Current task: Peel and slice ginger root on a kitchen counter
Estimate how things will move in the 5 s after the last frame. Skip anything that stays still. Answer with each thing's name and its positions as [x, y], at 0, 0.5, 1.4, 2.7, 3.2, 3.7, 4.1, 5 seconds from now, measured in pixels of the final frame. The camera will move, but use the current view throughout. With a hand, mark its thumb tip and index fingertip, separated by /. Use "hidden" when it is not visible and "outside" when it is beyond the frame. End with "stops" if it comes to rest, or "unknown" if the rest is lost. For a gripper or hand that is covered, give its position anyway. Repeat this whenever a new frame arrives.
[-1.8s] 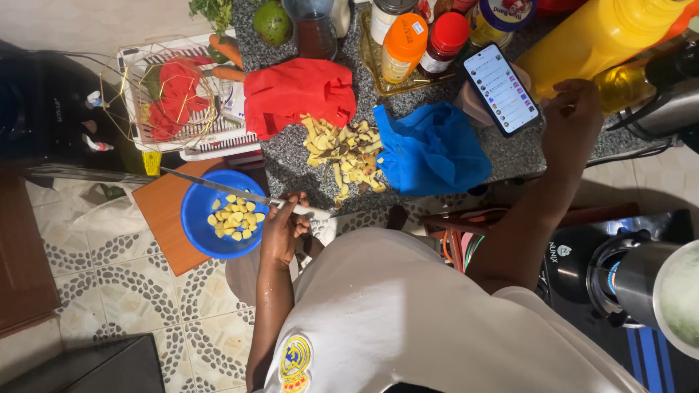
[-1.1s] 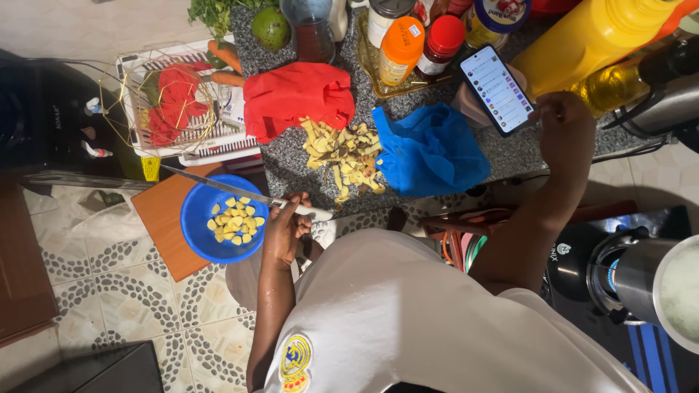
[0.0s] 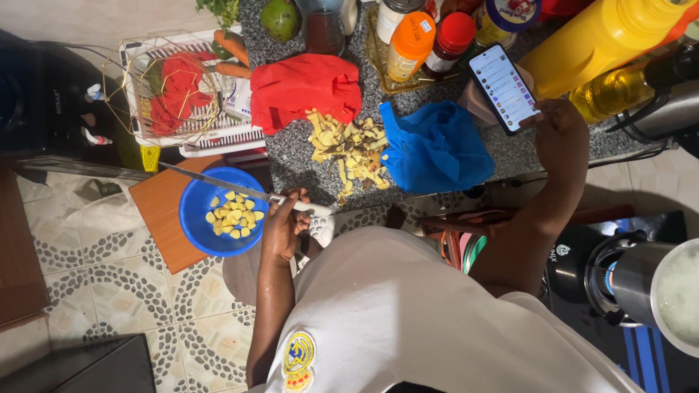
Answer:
white-handled kitchen knife: [248, 191] [247, 191] [244, 191] [242, 195] [241, 197] [347, 136] [439, 107] [428, 121]
left hand: [297, 194]/[304, 191] [297, 194]/[304, 192] [294, 193]/[302, 191] [291, 196]/[298, 193] [290, 197]/[297, 194] [385, 202]/[383, 196] [416, 178]/[417, 162] [416, 179]/[410, 160]
right hand: [543, 117]/[535, 109] [541, 122]/[533, 112] [554, 102]/[544, 98] [562, 103]/[554, 100] [559, 105]/[548, 101] [356, 176]/[350, 171] [427, 142]/[438, 139] [426, 138]/[431, 132]

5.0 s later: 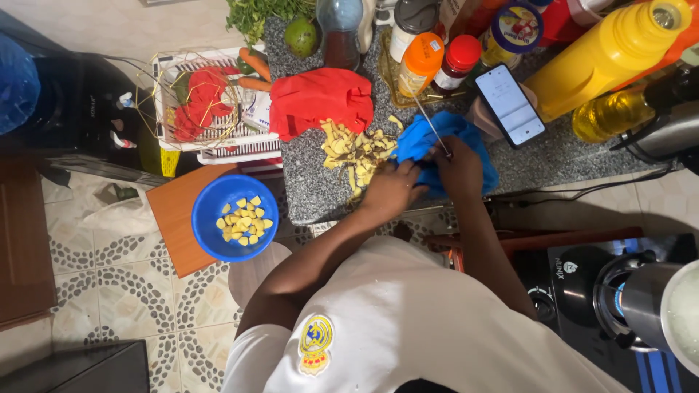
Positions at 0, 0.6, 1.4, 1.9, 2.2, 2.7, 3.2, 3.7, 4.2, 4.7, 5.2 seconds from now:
white-handled kitchen knife: [436, 134] [428, 135] [357, 147] [361, 151] [378, 129] [337, 146] [331, 144] [331, 149] [323, 153] stops
brown piece of ginger root: hidden hidden [342, 165] [346, 168] [357, 197] [361, 201] [361, 198] [359, 198] stops
left hand: [423, 189]/[417, 171] [412, 177]/[414, 155] [336, 146]/[346, 156] [341, 150]/[352, 160] [368, 180]/[376, 168] [375, 184]/[381, 177] [373, 181]/[380, 174] [370, 181]/[375, 175] [364, 181]/[366, 175] stops
right hand: [433, 150]/[438, 145] [428, 162]/[443, 146] [361, 163]/[356, 160] [347, 177]/[357, 147] [370, 156]/[376, 134] [380, 154]/[381, 148] [401, 158]/[407, 140] [412, 137]/[418, 128] [556, 104]/[557, 86] [543, 107]/[543, 88] [548, 102]/[552, 85]

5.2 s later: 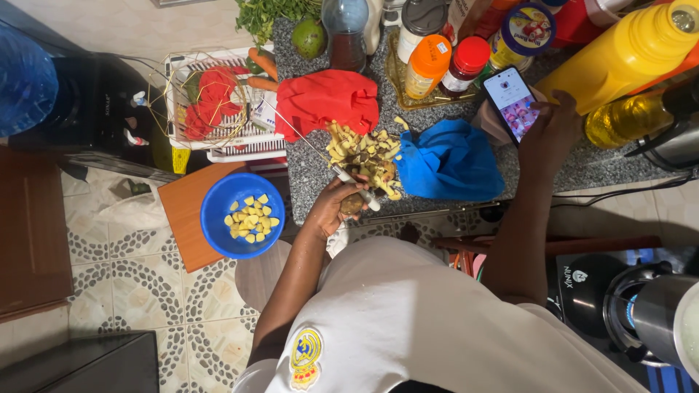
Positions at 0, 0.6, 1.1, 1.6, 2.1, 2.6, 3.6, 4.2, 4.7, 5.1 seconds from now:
white-handled kitchen knife: [322, 156] [324, 156] [341, 157] [378, 135] [358, 165] [358, 169] [337, 177] [343, 174] [342, 174] [338, 177]
brown piece of ginger root: [352, 204] [351, 203] [364, 204] [348, 190] [349, 181] [350, 186] [340, 191] stops
left hand: [363, 186]/[366, 180] [364, 186]/[364, 181] [376, 187]/[378, 180] [352, 171]/[360, 175] [349, 158]/[356, 163] [349, 166]/[353, 169] [329, 165]/[335, 165] [336, 166]/[341, 169] [330, 167]/[342, 170] [325, 174]/[337, 173]
right hand: [550, 110]/[554, 92] [546, 109]/[549, 90] [395, 147]/[393, 142] [377, 152]/[376, 159] [353, 185]/[359, 167] [344, 193]/[350, 182] [339, 190]/[346, 183] [344, 187]/[354, 182] [343, 193]/[358, 181] [344, 193]/[355, 176]

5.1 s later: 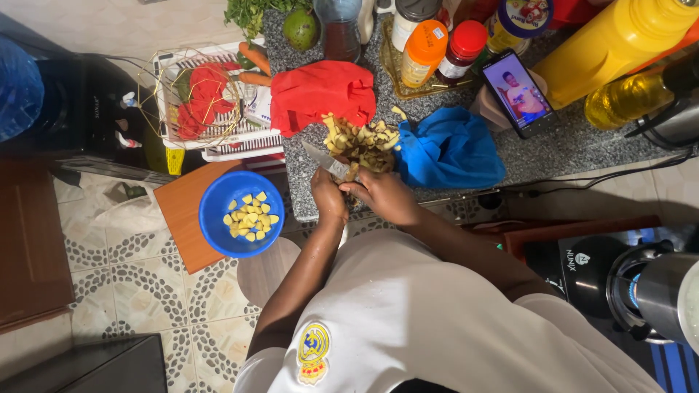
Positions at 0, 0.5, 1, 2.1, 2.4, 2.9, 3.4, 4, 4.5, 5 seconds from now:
white-handled kitchen knife: [340, 169] [333, 172] [348, 158] [337, 169] [338, 171] [347, 157] [345, 155] [333, 167] [345, 157] [349, 152]
brown piece of ginger root: [345, 183] [344, 181] [342, 178] [339, 184] [341, 179] [345, 170] [345, 170] [340, 172] stops
left hand: [326, 166]/[338, 165] [319, 167]/[333, 161] [333, 155]/[341, 151] [326, 156]/[338, 156] [327, 158]/[341, 156] [335, 152]/[340, 152] [331, 153]/[341, 152] [323, 154]/[335, 151] stops
right hand: [347, 185]/[357, 167] [341, 187]/[352, 171] [351, 172]/[367, 188] [345, 185]/[365, 191] [342, 189]/[356, 185] [338, 176]/[349, 169] [344, 171]/[363, 175] [339, 184]/[355, 179] [352, 164]/[364, 183] [342, 169]/[353, 187]

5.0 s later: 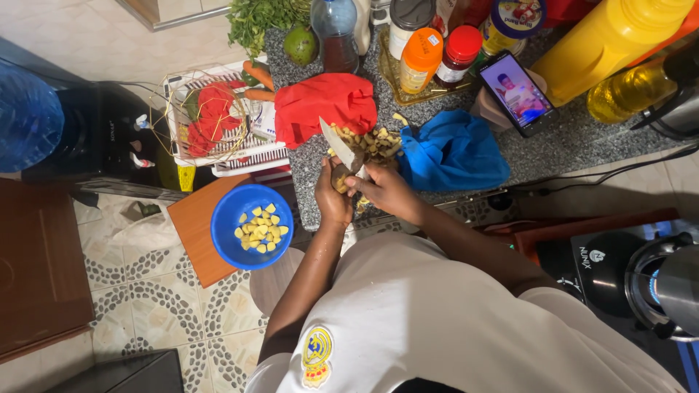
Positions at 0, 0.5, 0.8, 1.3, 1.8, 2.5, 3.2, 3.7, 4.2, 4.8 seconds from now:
white-handled kitchen knife: [351, 159] [336, 171] [339, 172] [333, 179] [362, 156] [345, 169] [342, 169] [341, 173] [339, 170] [362, 167]
right hand: [345, 176]/[357, 193] [340, 181]/[354, 192] [336, 185]/[353, 189] [340, 188]/[354, 199] [346, 183]/[361, 172] [332, 184]/[350, 183] [351, 173]/[364, 198] [344, 197]/[357, 190] [355, 174]/[361, 196] [348, 186]/[361, 191]

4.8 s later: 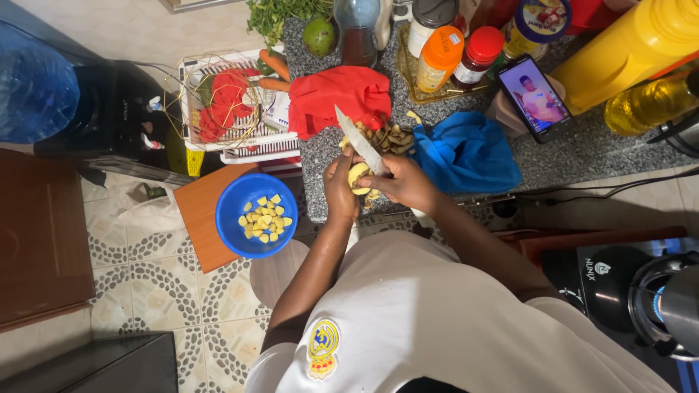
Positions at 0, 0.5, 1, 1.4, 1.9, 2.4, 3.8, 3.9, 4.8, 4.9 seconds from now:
white-handled kitchen knife: [374, 159] [362, 164] [341, 177] [364, 160] [354, 164] [343, 169] [368, 159] [365, 160] [372, 144] [370, 146]
brown piece of ginger root: [359, 178] [354, 179] [352, 168] [349, 171] [348, 172] [347, 164] [360, 172] [359, 172] [365, 163] [364, 163]
left hand: [347, 149]/[362, 160] [339, 149]/[354, 158] [319, 154]/[347, 156] [328, 146]/[353, 149] [326, 147]/[349, 144] [323, 157]/[340, 154] [358, 156]/[371, 166] [357, 156]/[371, 165] [348, 152]/[363, 151] [346, 154]/[360, 152]
right hand: [358, 178]/[371, 184] [359, 178]/[373, 196] [347, 187]/[366, 195] [348, 173]/[364, 161] [346, 176]/[363, 186] [356, 175]/[364, 194] [361, 173]/[371, 173] [356, 173]/[371, 174] [366, 165]/[393, 171] [365, 166]/[391, 173]

